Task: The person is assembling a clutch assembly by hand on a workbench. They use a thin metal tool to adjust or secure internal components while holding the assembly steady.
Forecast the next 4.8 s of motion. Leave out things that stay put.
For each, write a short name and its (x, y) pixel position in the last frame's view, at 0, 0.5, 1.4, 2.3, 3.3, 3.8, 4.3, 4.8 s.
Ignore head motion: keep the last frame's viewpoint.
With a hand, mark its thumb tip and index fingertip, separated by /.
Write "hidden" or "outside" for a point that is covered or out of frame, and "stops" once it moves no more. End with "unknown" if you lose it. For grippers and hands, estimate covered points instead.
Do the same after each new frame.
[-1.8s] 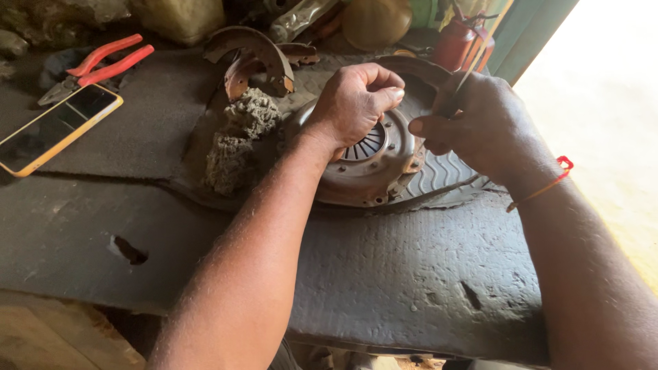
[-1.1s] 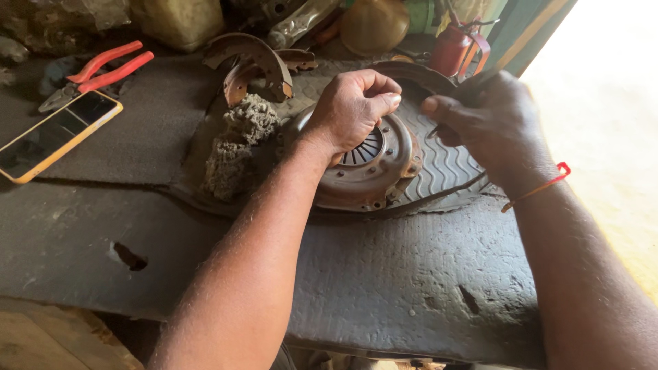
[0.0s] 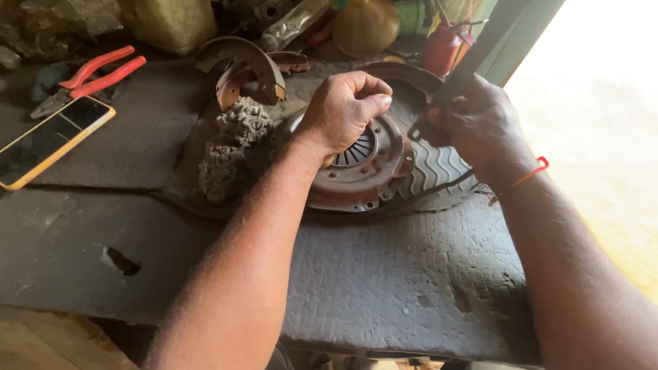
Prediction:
round metal clutch pressure plate: (345, 154) (346, 153) (343, 153) (346, 151) (352, 147) (362, 131) (349, 132) (347, 132)
long thin hacksaw blade: (477, 53) (457, 60) (458, 60) (452, 51) (551, 45) (517, 41) (490, 44) (443, 45)
left hand: (387, 100)/(389, 98) (389, 99)/(391, 96) (386, 98)/(388, 95) (385, 97)/(376, 88) (431, 181)/(375, 102) (389, 150)/(377, 111) (362, 122)/(336, 91) (350, 119)/(332, 90)
right hand: (427, 112)/(431, 95) (424, 112)/(424, 108) (421, 117)/(420, 114) (420, 120)/(419, 120) (459, 95)/(459, 84) (450, 96)/(450, 90) (431, 110)/(434, 99) (418, 131)/(418, 116)

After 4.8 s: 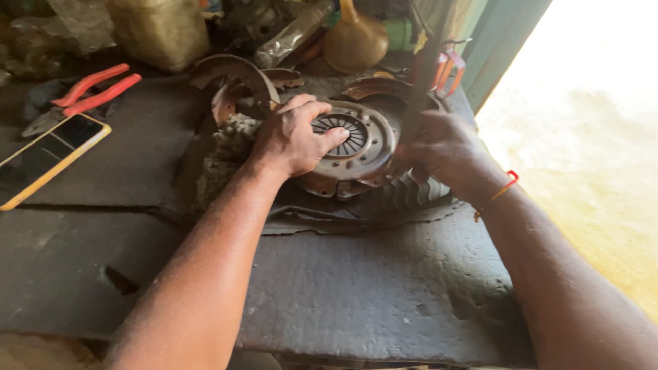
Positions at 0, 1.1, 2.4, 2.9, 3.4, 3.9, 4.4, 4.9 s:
long thin hacksaw blade: (428, 64) (467, 69) (523, 166) (553, 189) (568, 204) (564, 173) (550, 168) (549, 156)
right hand: (407, 144)/(406, 129) (452, 92)/(443, 91) (444, 164)/(439, 156) (421, 147)/(414, 150) (432, 155)/(423, 161) (430, 151)/(418, 149) (424, 135)/(415, 139) (423, 134)/(414, 134)

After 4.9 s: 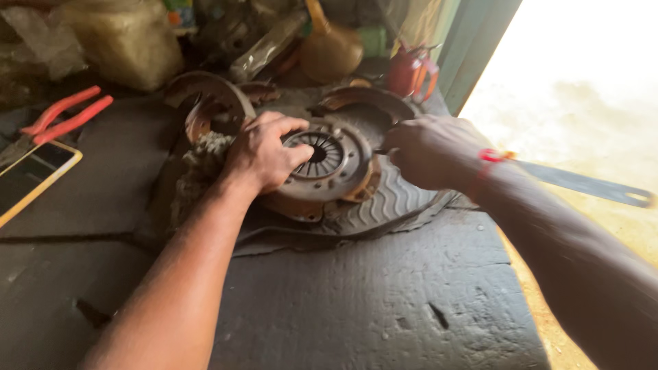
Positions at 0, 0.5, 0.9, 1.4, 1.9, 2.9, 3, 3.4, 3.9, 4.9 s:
long thin hacksaw blade: (519, 168) (537, 214) (525, 208) (522, 208) (523, 208) (501, 205) (510, 209) (515, 188) (505, 172) (504, 224)
right hand: (396, 154)/(388, 154) (397, 175)/(386, 173) (398, 180)/(386, 177) (393, 173)/(385, 166) (399, 177)/(390, 169) (388, 167)/(389, 163) (392, 171)/(392, 167) (386, 158)/(387, 161) (383, 150)/(383, 150) (384, 189)/(381, 185)

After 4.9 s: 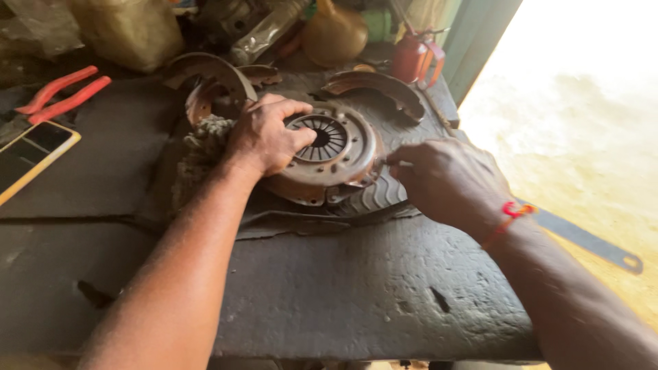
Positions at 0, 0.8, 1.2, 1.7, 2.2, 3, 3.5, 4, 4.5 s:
long thin hacksaw blade: (516, 209) (520, 211) (510, 218) (495, 223) (493, 225) (501, 222) (493, 214) (496, 195) (497, 207)
right hand: (396, 171)/(392, 167) (403, 170)/(398, 168) (394, 179)/(388, 171) (392, 181)/(384, 170) (392, 187)/(382, 173) (393, 182)/(386, 167) (399, 170)/(395, 155) (400, 156)/(394, 148) (396, 166)/(391, 155)

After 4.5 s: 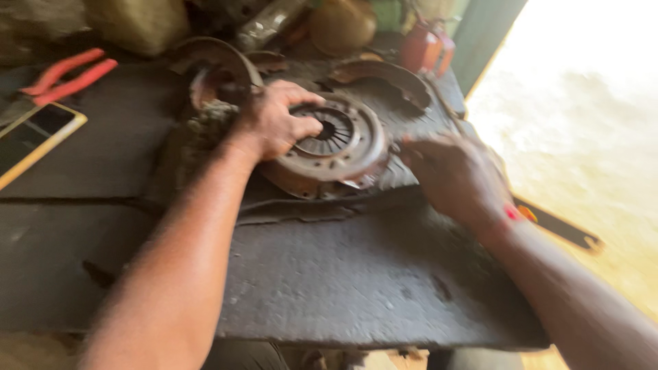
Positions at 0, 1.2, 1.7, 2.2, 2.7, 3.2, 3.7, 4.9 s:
long thin hacksaw blade: (504, 197) (505, 207) (506, 212) (508, 209) (514, 213) stops
right hand: (402, 153)/(397, 142) (405, 157)/(401, 149) (405, 160)/(400, 148) (405, 160)/(402, 150) (407, 169)/(401, 157) (407, 168)/(403, 156) (406, 168)/(401, 156) (399, 179)/(394, 166)

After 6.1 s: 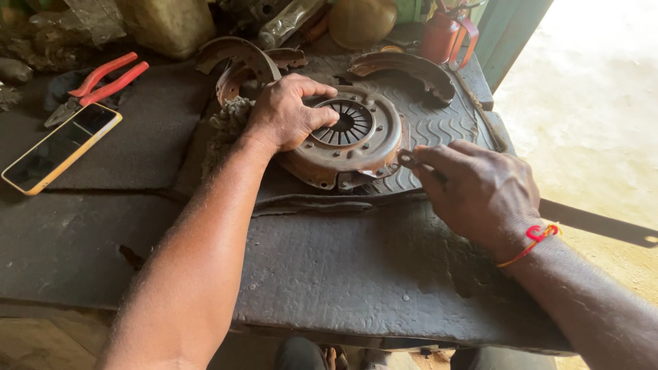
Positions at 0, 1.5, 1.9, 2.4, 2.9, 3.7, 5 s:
long thin hacksaw blade: (539, 208) (539, 196) (536, 194) (532, 196) (525, 188) (531, 186) (529, 180)
left hand: (335, 119)/(331, 94) (366, 118)/(359, 93) (385, 131)/(383, 120) (379, 133)/(387, 122) (379, 134)/(386, 125) stops
right hand: (413, 170)/(410, 159) (436, 143)/(439, 135) (424, 166)/(420, 157) (413, 175)/(413, 152) (412, 171)/(411, 164) stops

